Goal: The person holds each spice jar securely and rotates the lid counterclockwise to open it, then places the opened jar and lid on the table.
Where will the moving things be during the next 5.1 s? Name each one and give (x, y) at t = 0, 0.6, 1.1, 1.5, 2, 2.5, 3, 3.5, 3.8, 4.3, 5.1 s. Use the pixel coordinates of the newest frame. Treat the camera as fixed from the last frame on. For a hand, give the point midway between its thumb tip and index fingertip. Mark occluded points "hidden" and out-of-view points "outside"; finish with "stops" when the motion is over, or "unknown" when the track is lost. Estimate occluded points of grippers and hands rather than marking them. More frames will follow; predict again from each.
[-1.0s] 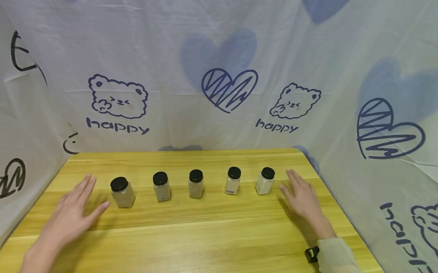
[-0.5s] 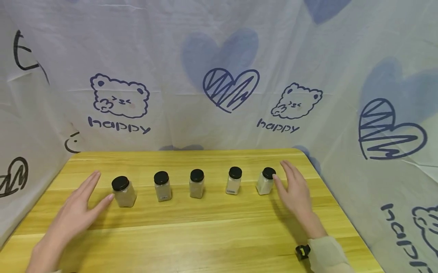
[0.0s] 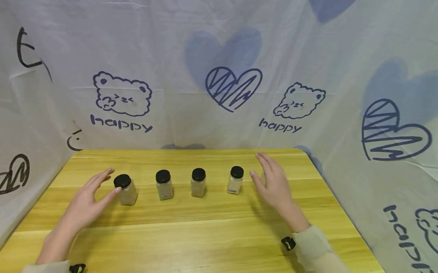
left hand: (120, 175) (126, 177) (127, 178) (126, 179) (128, 184) (126, 184) stops
right hand: (250, 161) (212, 161) (181, 169) (157, 178) (135, 178) (125, 178) (122, 179) stops

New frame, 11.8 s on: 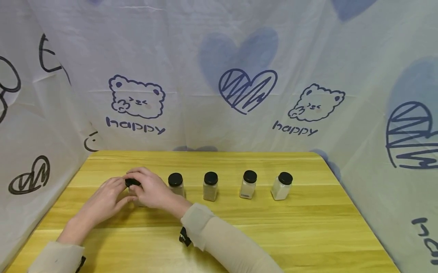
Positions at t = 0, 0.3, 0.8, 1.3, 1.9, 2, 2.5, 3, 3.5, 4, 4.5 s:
black jar lid: (133, 182) (133, 180) (139, 186) (137, 203) (133, 223) (133, 225) (132, 230) stops
left hand: (136, 192) (139, 188) (138, 188) (137, 188) (140, 189) (140, 189) (140, 188) (140, 188) (141, 187) (135, 181) (157, 183)
right hand: (131, 179) (130, 177) (135, 181) (134, 202) (132, 221) (132, 224) (132, 226) (133, 226) (132, 224) (139, 210) (171, 183)

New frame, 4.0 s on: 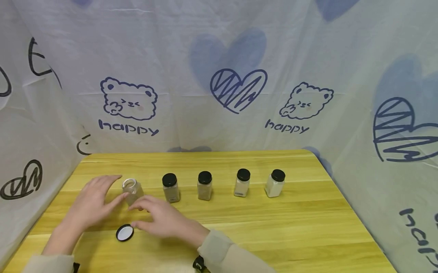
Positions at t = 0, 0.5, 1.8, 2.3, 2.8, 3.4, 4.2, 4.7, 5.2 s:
left hand: (129, 182) (151, 184) (167, 185) stops
right hand: (133, 211) (165, 183) (169, 176) stops

